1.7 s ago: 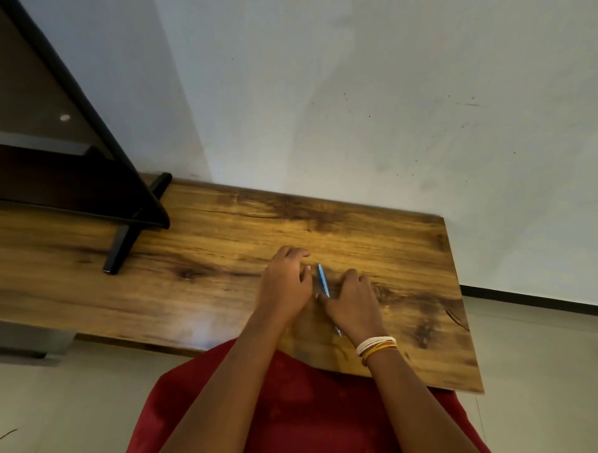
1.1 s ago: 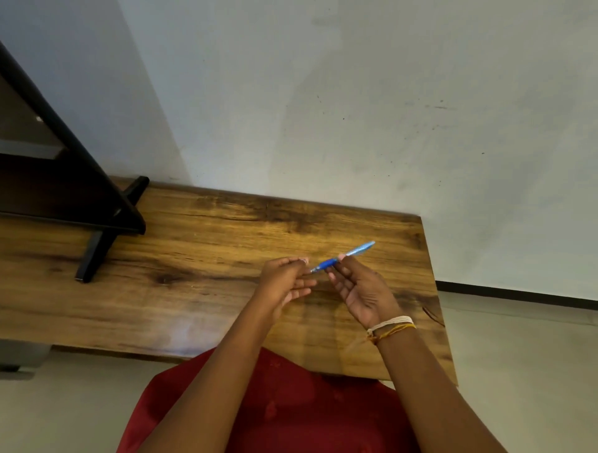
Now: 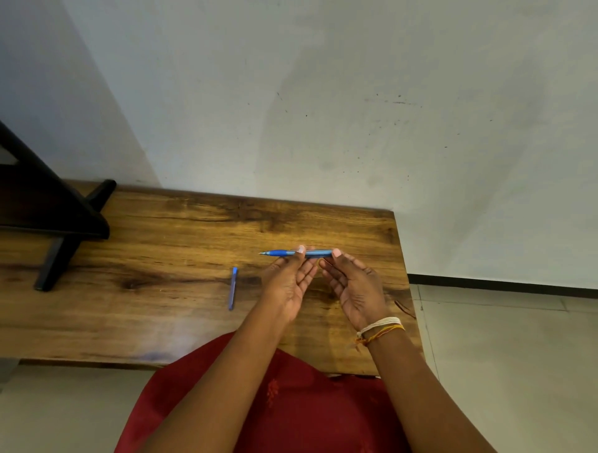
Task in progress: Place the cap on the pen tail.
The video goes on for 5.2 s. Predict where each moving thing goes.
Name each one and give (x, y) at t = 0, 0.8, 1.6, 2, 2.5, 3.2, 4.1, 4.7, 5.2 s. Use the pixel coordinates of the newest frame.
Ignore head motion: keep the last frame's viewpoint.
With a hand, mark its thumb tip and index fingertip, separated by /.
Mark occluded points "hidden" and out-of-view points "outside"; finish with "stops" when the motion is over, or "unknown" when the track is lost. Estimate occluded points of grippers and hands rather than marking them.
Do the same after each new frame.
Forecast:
blue mechanical pencil: (298, 253) (282, 253) (276, 255) (275, 255) (274, 255) (274, 256) (282, 259) stops
clear blue pencil end cap: (333, 252) hidden hidden hidden hidden hidden (334, 277) stops
small white pencil eraser: hidden (317, 256) (311, 259) (310, 258) (310, 261) hidden (346, 273) hidden hidden
left hand: (307, 250)/(308, 248) (289, 247)/(293, 251) (283, 250)/(287, 251) (282, 249)/(285, 251) (281, 250)/(284, 251) (281, 251)/(284, 254) (292, 255)/(293, 259) (288, 250)/(290, 253) (286, 254)/(286, 258)
right hand: (332, 253)/(329, 251) (341, 262)/(339, 258) (333, 274)/(336, 271) (332, 266)/(330, 267) (307, 261)/(307, 263) (317, 259)/(313, 260) (347, 271)/(348, 267) (318, 268)/(320, 265) (302, 260)/(302, 261)

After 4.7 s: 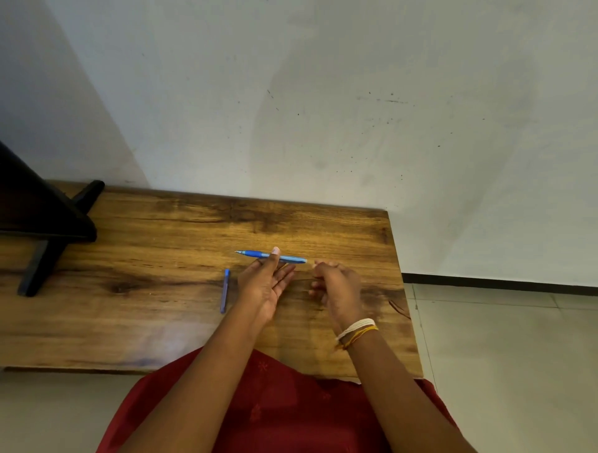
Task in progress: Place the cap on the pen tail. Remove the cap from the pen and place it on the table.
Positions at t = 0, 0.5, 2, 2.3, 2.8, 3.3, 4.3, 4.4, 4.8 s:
translucent pencil lead case: (225, 290) (225, 290) (262, 264) (251, 256) (254, 258) (270, 258) (283, 256) (279, 254) (265, 253)
left hand: (281, 251)/(283, 254) (279, 256)/(279, 259) (266, 263)/(264, 260) (269, 260)/(267, 256) (269, 258)/(272, 257) (282, 256)/(291, 257) (289, 255)/(294, 256) (285, 252)/(289, 254) (271, 251)/(274, 253)
right hand: (312, 269)/(313, 266) (295, 261)/(295, 262) (275, 254)/(274, 252) (271, 258)/(269, 257) (275, 260)/(275, 258) (305, 255)/(307, 255) (370, 254)/(363, 257) (339, 257)/(332, 259) (297, 255)/(285, 256)

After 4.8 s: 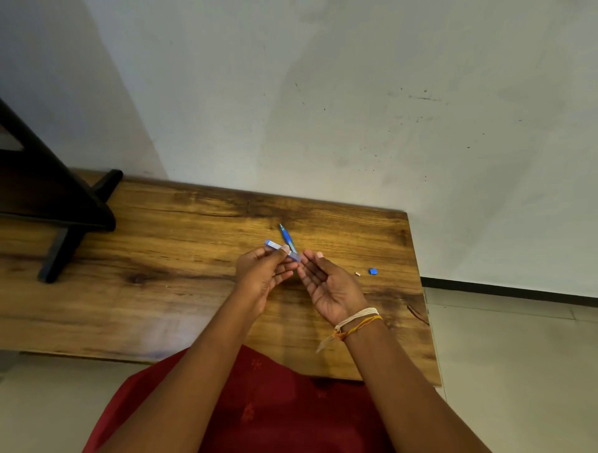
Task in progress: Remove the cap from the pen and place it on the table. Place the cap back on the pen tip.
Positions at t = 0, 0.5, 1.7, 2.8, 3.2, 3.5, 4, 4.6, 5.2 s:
blue mechanical pencil: (292, 246) (292, 246) (292, 246) (292, 246) (292, 246) (292, 246) (292, 246) (294, 248) (290, 231)
translucent pencil lead case: (283, 250) (282, 248) (274, 247) (296, 257) (281, 265) (273, 266) (269, 254) hidden hidden
left hand: (287, 248)/(291, 250) (286, 247)/(286, 247) (280, 245)/(281, 248) (292, 261)/(290, 266) (282, 271)/(279, 272) (280, 270)/(275, 273) (281, 259)/(279, 264) (308, 252)/(291, 259) (303, 234)/(308, 242)
right hand: (313, 254)/(301, 254) (309, 253)/(297, 254) (307, 252)/(306, 254) (318, 246)/(311, 246) (309, 249)/(307, 250) (314, 248)/(312, 248) (327, 245)/(325, 247) (348, 244)/(347, 245) (343, 240)/(340, 242)

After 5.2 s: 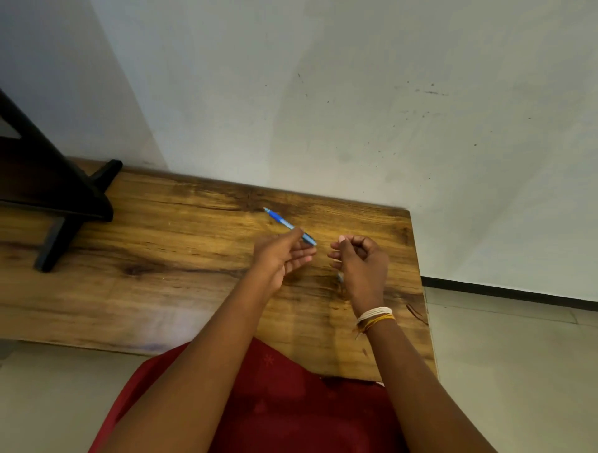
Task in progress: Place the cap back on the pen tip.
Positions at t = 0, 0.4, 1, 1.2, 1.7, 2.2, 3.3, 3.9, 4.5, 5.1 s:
blue mechanical pencil: (290, 226) (271, 220) (273, 218) (274, 218) (280, 222) (282, 225) (297, 245) (296, 242) stops
small white pencil eraser: hidden hidden hidden hidden hidden hidden (357, 271) (333, 244) stops
left hand: (304, 230)/(309, 238) (282, 217)/(289, 223) (280, 216)/(287, 223) (280, 215)/(289, 223) (290, 220)/(297, 226) (295, 223)/(301, 228) (320, 247)/(321, 249) (317, 243)/(319, 244) stops
right hand: (344, 237)/(341, 239) (324, 229)/(323, 232) (313, 226)/(312, 226) (312, 226)/(311, 225) (312, 227)/(311, 221) (329, 228)/(323, 212) (363, 267)/(361, 269) (335, 244)/(334, 241) stops

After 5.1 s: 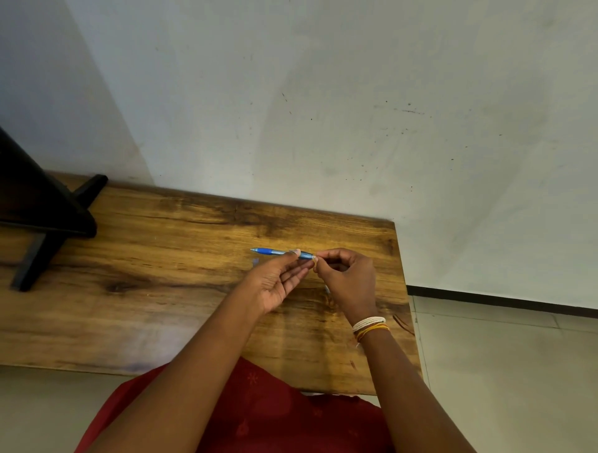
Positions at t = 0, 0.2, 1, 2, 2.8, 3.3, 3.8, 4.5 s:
clear blue pencil end cap: (327, 290) (327, 290) (330, 290) (321, 264) (317, 259) (314, 256) (314, 253) (319, 244)
right hand: (317, 259)/(317, 255) (317, 260)/(316, 257) (330, 277)/(329, 273) (320, 263)/(320, 258) (321, 260)/(320, 254) (315, 258)/(316, 253) (316, 258)/(316, 248) (323, 246)/(322, 243)

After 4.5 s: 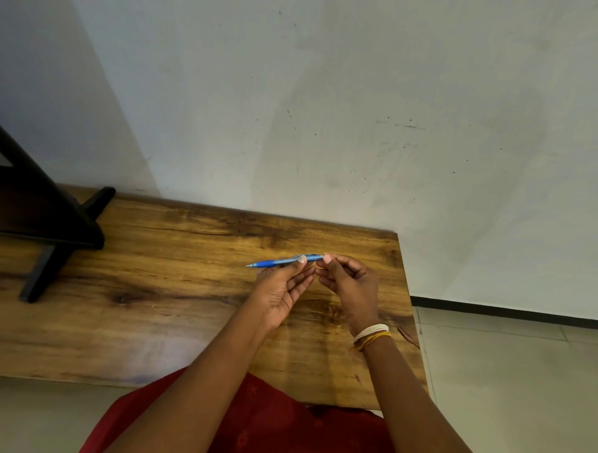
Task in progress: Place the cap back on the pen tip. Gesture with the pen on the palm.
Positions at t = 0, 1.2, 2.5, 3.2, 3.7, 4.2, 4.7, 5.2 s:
blue mechanical pencil: (288, 261) (371, 294) (363, 268) (357, 273) (356, 274) stops
clear blue pencil end cap: (321, 257) (403, 283) (395, 247) (388, 254) (385, 253) stops
left hand: (307, 261)/(309, 258) (290, 303)/(313, 308) (286, 274)/(318, 298) (286, 275)/(321, 303) stops
right hand: (326, 258)/(324, 255) (402, 273)/(395, 295) (395, 235)/(386, 265) (387, 245)/(380, 270) stops

